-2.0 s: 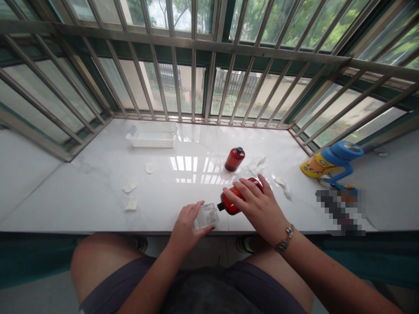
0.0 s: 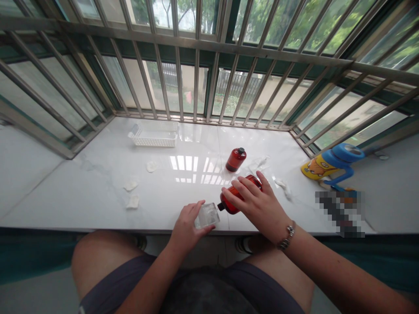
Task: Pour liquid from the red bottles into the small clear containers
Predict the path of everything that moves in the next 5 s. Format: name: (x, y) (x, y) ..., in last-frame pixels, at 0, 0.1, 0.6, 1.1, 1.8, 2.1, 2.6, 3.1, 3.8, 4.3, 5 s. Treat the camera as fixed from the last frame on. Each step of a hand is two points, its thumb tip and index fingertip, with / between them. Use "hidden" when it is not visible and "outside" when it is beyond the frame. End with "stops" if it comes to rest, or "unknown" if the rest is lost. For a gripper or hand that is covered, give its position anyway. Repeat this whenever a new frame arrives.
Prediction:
red bottle with white label: (239, 195) (239, 195) (238, 194) (236, 196) (239, 197) (244, 194) (243, 194) (243, 194) (246, 191) stops
small clear square container: (208, 215) (208, 215) (208, 216) (207, 216) (206, 216) (203, 214) (198, 206) stops
black bottle cap: hidden hidden hidden hidden (270, 196) (270, 196) (270, 196) (269, 196) (263, 189) (256, 187) (255, 188)
left hand: (211, 225)/(205, 202) (211, 225)/(205, 201) (211, 225)/(205, 201) (211, 225)/(205, 202) (206, 225)/(202, 203) (205, 223)/(199, 203) (200, 214)/(195, 194) (206, 214)/(200, 197) (244, 217)/(258, 195) (239, 218)/(255, 196) (237, 219)/(257, 196)
right hand: (239, 198)/(225, 191) (239, 198)/(224, 191) (238, 198)/(224, 192) (237, 199)/(221, 193) (234, 204)/(244, 186) (236, 202)/(251, 185) (265, 199)/(271, 192) (266, 197)/(265, 192) (264, 193)/(262, 181) (256, 191)/(255, 175) (255, 191)/(250, 187)

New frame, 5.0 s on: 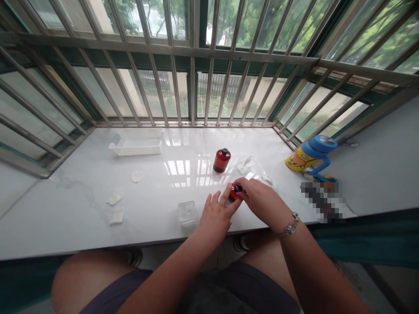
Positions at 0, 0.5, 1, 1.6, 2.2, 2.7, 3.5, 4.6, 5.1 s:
white pump top with tube: hidden hidden hidden hidden (275, 185) (259, 186) (188, 207) stops
left hand: (226, 221)/(242, 196) (227, 219)/(242, 195) (226, 218)/(243, 194) (228, 220)/(243, 194) (208, 242)/(214, 218) (194, 238)/(197, 216) (191, 239)/(196, 217) stops
right hand: (238, 192)/(234, 188) (243, 195)/(245, 180) (250, 191)/(254, 182) (261, 188)/(266, 179) (273, 186)/(277, 182) (255, 193)/(270, 179) (194, 214)/(182, 199) (198, 221)/(202, 200) (195, 221)/(199, 201)

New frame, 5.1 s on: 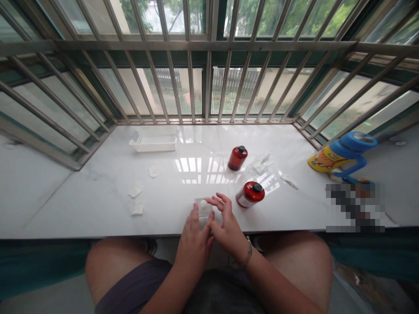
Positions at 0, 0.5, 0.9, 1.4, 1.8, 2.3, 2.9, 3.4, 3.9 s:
red bottle with white label: (250, 194) (250, 194) (250, 194) (261, 191) (291, 183) (285, 174) stops
dark red bottle: (238, 158) (238, 158) (238, 158) (238, 158) (238, 158) (238, 158) (238, 157) (237, 157) (189, 176)
small clear square container: (203, 211) (203, 211) (202, 209) (202, 208) (212, 201) (242, 177) (238, 164) stops
small clear square container: (261, 165) (261, 165) (261, 165) (261, 165) (261, 165) (261, 165) (261, 165) (246, 171) (228, 178)
black bottle cap: (258, 188) (258, 188) (258, 188) (268, 186) (300, 178) (290, 168) hidden hidden (293, 168)
black bottle cap: (242, 149) (242, 149) (242, 149) (242, 149) (242, 149) (242, 149) (242, 148) (239, 148) (189, 169)
white pump top with tube: (204, 205) (203, 204) (203, 204) (202, 203) (212, 196) (244, 175) (240, 158) stops
white pump top with tube: (266, 159) (266, 159) (266, 159) (266, 159) (266, 159) (266, 159) hidden hidden (226, 174)
left hand: (207, 234)/(213, 213) (205, 233)/(211, 214) (206, 233)/(213, 214) (202, 217)/(194, 195) (214, 209)/(211, 191) (247, 186)/(242, 169) (242, 156)/(232, 147) (242, 161)/(238, 145) (197, 179)/(186, 164)
right hand: (213, 217)/(216, 197) (204, 208)/(205, 194) (214, 209)/(214, 193) (253, 193)/(273, 175) (280, 182)/(306, 168) (273, 172)/(294, 158) (267, 152)/(270, 152) (268, 141)/(268, 140) (224, 175)/(224, 172)

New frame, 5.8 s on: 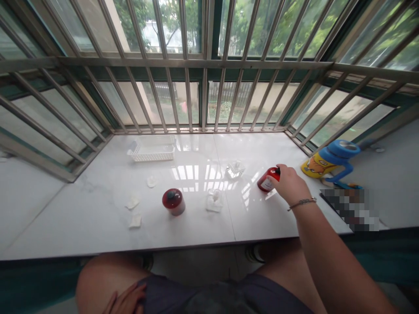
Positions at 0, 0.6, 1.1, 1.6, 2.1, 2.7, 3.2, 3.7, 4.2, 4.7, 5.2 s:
red bottle with white label: (268, 180) (262, 168) stops
small clear square container: (214, 201) (214, 201) (215, 211) (217, 214) (220, 216) stops
black bottle cap: (278, 170) (269, 159) stops
white pump top with tube: (215, 196) (215, 196) (215, 205) (218, 209) (223, 211) (222, 213) (223, 214) (224, 213) (235, 211) (238, 211) (288, 195)
right hand: (269, 175)/(277, 167) (232, 195)/(232, 183) (210, 209)/(215, 194) (214, 212)/(217, 198) (217, 215)/(225, 199) (244, 213)/(246, 204) (235, 223)/(233, 207) (222, 218)/(228, 202) (232, 218)/(241, 204) (234, 216)/(245, 201) (281, 195)/(289, 189)

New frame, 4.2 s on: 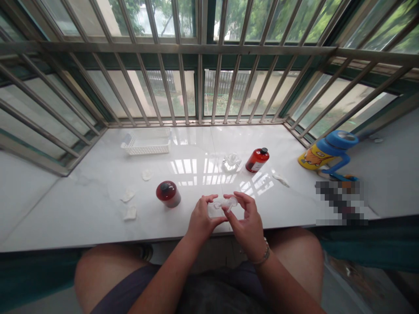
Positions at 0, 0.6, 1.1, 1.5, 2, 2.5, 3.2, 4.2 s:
dark red bottle: (168, 194) (168, 194) (168, 194) (168, 194) (168, 194) (168, 194) (168, 194) (190, 202)
black bottle cap: (165, 188) (165, 188) (165, 188) (165, 188) (165, 188) (165, 188) (165, 188) (187, 198)
white pump top with tube: (228, 202) (230, 202) (282, 187) (285, 181) (287, 185) stops
left hand: (223, 217)/(214, 199) (224, 218)/(214, 200) (225, 219)/(214, 198) (225, 219)/(214, 199) (225, 220)/(214, 195) (209, 267)/(201, 202) (169, 189)/(156, 180) (198, 203)/(191, 191)
right hand: (225, 209)/(235, 195) (227, 207)/(239, 192) (276, 187)/(284, 180) (283, 181)/(289, 175) (281, 184)/(287, 178) (230, 263)/(232, 240) (207, 287)/(206, 273) (210, 242)/(207, 244)

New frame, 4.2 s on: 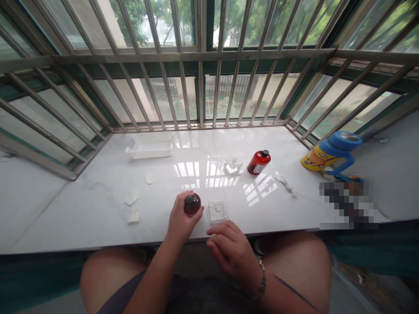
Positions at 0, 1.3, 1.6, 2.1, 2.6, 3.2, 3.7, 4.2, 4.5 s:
black bottle cap: (189, 201) (189, 200) (190, 201) (189, 200) (191, 200) (190, 202) (191, 200) (194, 192) (224, 183)
right hand: (212, 245)/(209, 247) (191, 205)/(189, 198) (211, 190)/(209, 184) (189, 209)/(191, 189) (194, 206)/(190, 188) (187, 207)/(188, 202) (188, 206)/(193, 199) (194, 198)/(193, 190) (226, 179)/(225, 181)

